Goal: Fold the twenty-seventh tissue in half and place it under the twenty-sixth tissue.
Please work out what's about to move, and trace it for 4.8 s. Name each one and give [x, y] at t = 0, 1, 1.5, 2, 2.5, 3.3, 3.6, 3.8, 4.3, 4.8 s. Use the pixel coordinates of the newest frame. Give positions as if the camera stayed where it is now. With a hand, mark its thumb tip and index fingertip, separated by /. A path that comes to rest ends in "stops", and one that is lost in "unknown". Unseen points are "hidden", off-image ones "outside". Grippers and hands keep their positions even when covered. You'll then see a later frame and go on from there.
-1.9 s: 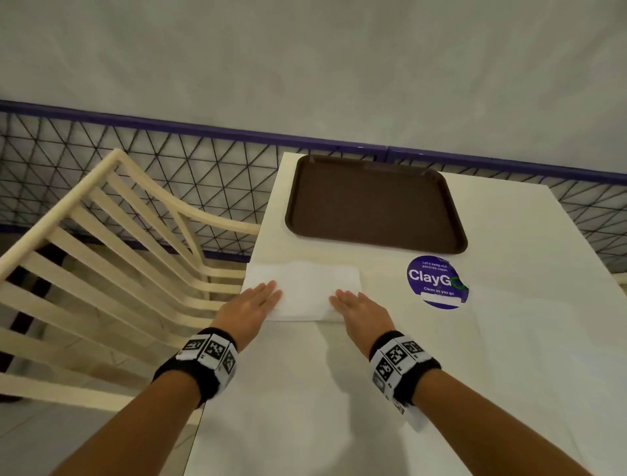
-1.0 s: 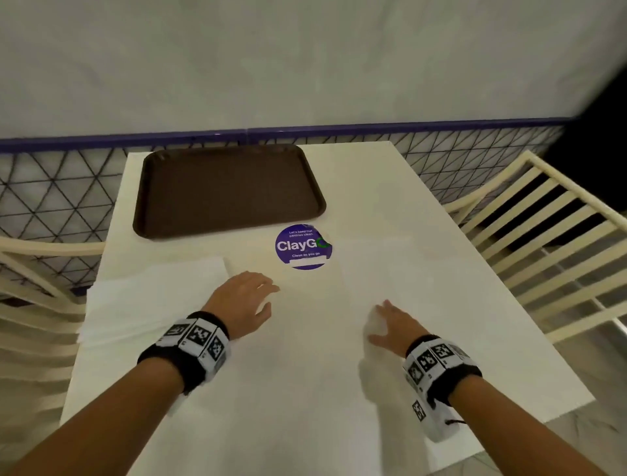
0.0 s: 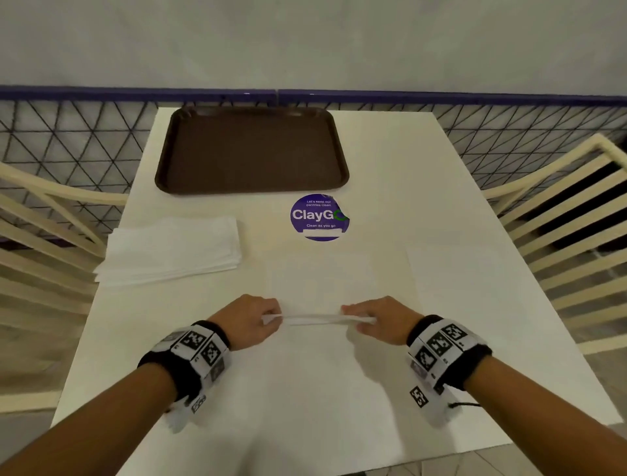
white paper tissue: [319, 290] [318, 273] [318, 274] [329, 273] [323, 275] [320, 278] [316, 278] [314, 279] [317, 278] [322, 272]
left hand: [280, 316]/[278, 319] [272, 273]/[260, 285] [274, 270]/[262, 280] [275, 309]/[289, 290] [320, 288]/[304, 266] [318, 289]/[302, 268] [333, 314]/[341, 288] [315, 320]/[309, 293] [288, 308]/[297, 274] [296, 292]/[301, 279]
right hand: [356, 322]/[339, 307] [353, 272]/[367, 281] [351, 271]/[359, 280] [353, 272]/[372, 272] [353, 266]/[367, 274] [353, 315]/[351, 289] [354, 305]/[349, 293] [356, 300]/[358, 296] [343, 298]/[344, 284] [326, 295]/[325, 288]

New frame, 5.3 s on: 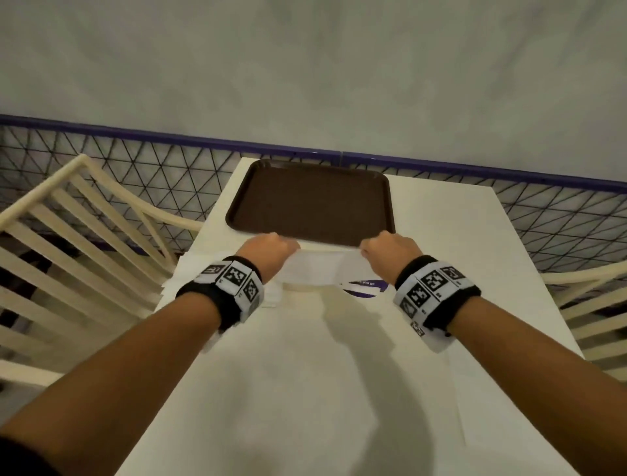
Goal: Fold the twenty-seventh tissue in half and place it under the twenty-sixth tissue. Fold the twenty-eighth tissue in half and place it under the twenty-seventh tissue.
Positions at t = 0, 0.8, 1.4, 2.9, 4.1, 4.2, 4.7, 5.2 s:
white paper tissue: [323, 267] [223, 276] [223, 276] hidden hidden hidden hidden hidden
white paper tissue: [509, 393] [509, 393] [509, 393] [370, 346] [360, 347] [358, 351] stops
left hand: [288, 247]/[297, 243] [166, 332]/[188, 309] [200, 289]/[191, 296] [311, 360]/[311, 365] [323, 340]/[321, 348] [322, 340]/[316, 349] [315, 343]/[298, 347] [316, 344]/[296, 347]
right hand: [368, 246]/[363, 247] [260, 291]/[248, 274] [258, 298]/[266, 278] [372, 387]/[367, 355] [402, 361]/[402, 357] [401, 365]/[401, 364] [398, 359]/[416, 372] [397, 359]/[421, 370]

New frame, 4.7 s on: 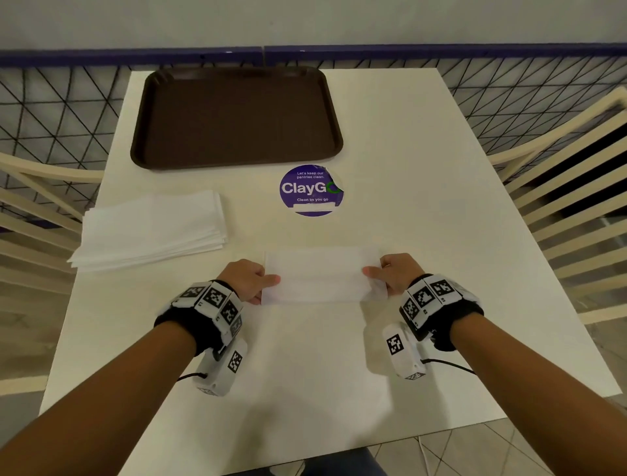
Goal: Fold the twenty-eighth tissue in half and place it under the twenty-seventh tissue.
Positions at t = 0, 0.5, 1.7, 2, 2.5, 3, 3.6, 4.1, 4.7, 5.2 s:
white paper tissue: [322, 276] [321, 275] [325, 275] [323, 277] [306, 277] [316, 291] [335, 292] [232, 203] [76, 210] [75, 215]
left hand: [277, 275]/[258, 284] [277, 276]/[257, 284] [329, 295]/[335, 264] [330, 294]/[338, 262] [335, 304]/[347, 271] [271, 332]/[261, 323] [303, 287]/[310, 268] [197, 195]/[225, 169] [88, 236]/[131, 202] [140, 252]/[144, 217]
right hand: [363, 269]/[382, 277] [362, 269]/[387, 273] [372, 270]/[377, 254] [325, 322]/[327, 288] [369, 315]/[369, 294] [357, 302]/[359, 287] [334, 298]/[342, 286] [307, 194]/[289, 184] [204, 210]/[171, 189] [174, 252]/[170, 217]

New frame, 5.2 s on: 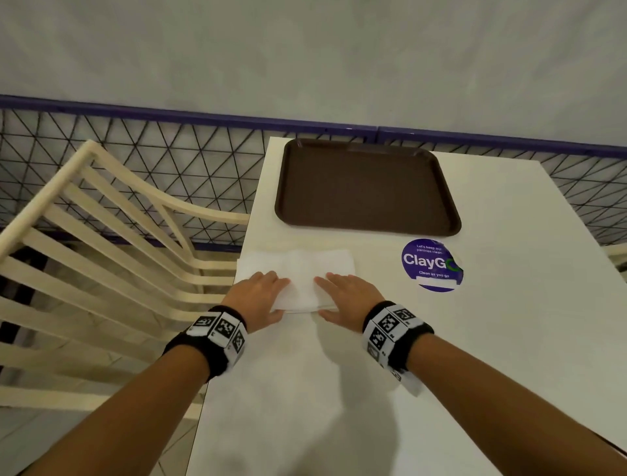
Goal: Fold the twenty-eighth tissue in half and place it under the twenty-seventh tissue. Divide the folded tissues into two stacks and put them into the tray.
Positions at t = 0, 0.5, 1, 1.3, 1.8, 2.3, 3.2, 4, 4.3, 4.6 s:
stack of folded white tissues: hidden [296, 280] [282, 255] [320, 242] [447, 290] [461, 290] [462, 328] [455, 356] [452, 366] [452, 350]
left hand: [287, 302]/[291, 270] [281, 274]/[290, 263] [308, 267]/[298, 282] [331, 251]/[327, 244] [444, 299]/[437, 277] [460, 332]/[438, 281] [404, 326]/[413, 320] [439, 389]/[424, 332] [401, 388]/[413, 365] [412, 359]/[415, 341]
right hand: [318, 308]/[314, 273] [311, 292]/[298, 252] [327, 252]/[310, 220] [330, 314]/[333, 280] [458, 302]/[453, 286] [461, 294]/[471, 271] [516, 333]/[503, 310] [489, 394]/[469, 351] [498, 393]/[490, 368] [489, 369]/[490, 350]

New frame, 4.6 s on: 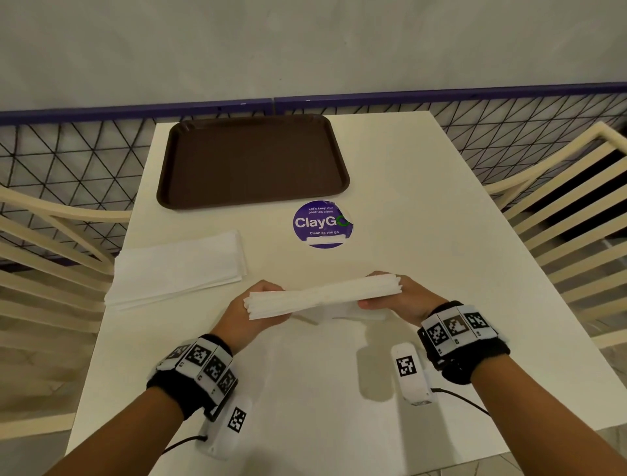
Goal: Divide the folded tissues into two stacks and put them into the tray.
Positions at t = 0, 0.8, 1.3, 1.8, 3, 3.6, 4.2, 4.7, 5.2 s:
stack of folded white tissues: [323, 297] [319, 305] [313, 292] [273, 209] [233, 169] [231, 164] stops
stack of folded white tissues: [177, 269] [177, 269] [177, 269] [177, 269] [177, 269] [177, 269] [177, 269] [164, 279] [192, 225]
left hand: [287, 314]/[282, 297] [282, 326]/[288, 302] [290, 293]/[280, 286] [249, 227]/[245, 218] [213, 165]/[217, 161] [209, 165]/[206, 151] [153, 226]/[136, 215] [150, 293]/[106, 263] [192, 235]/[184, 217]
right hand: [361, 308]/[358, 290] [357, 312]/[339, 280] [347, 287]/[347, 275] [287, 195]/[289, 189] [243, 161]/[250, 159] [248, 158]/[252, 157] [186, 244]/[198, 213] [182, 288]/[191, 261] [192, 235]/[195, 213]

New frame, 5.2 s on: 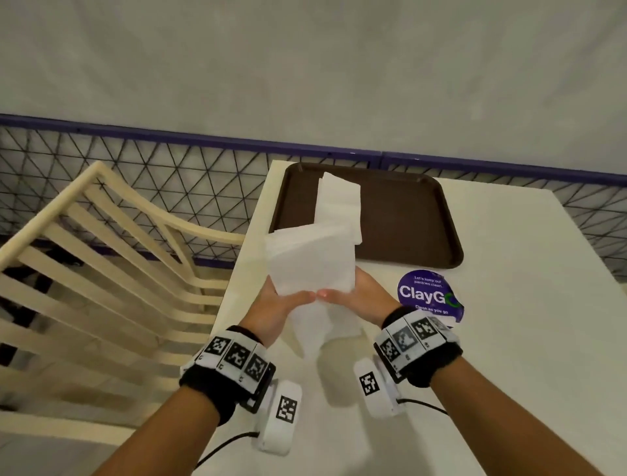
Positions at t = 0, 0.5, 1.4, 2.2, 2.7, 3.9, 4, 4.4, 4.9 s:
stack of folded white tissues: [313, 280] [355, 293] [372, 300] [353, 300] [350, 305] [351, 311] [351, 309] [376, 269] [397, 239]
left hand: [318, 294]/[305, 268] [372, 307]/[349, 267] [345, 289]/[350, 269] [332, 323]/[322, 279] [316, 324]/[319, 287] [327, 331]/[323, 305] [325, 324]/[323, 302] [356, 286]/[350, 267] [369, 266]/[370, 255]
right hand: [316, 293]/[318, 268] [372, 282]/[359, 264] [396, 310]/[395, 296] [387, 331]/[387, 296] [389, 324]/[391, 288] [388, 333]/[380, 305] [385, 324]/[380, 301] [413, 260]/[404, 252] [412, 228]/[413, 216]

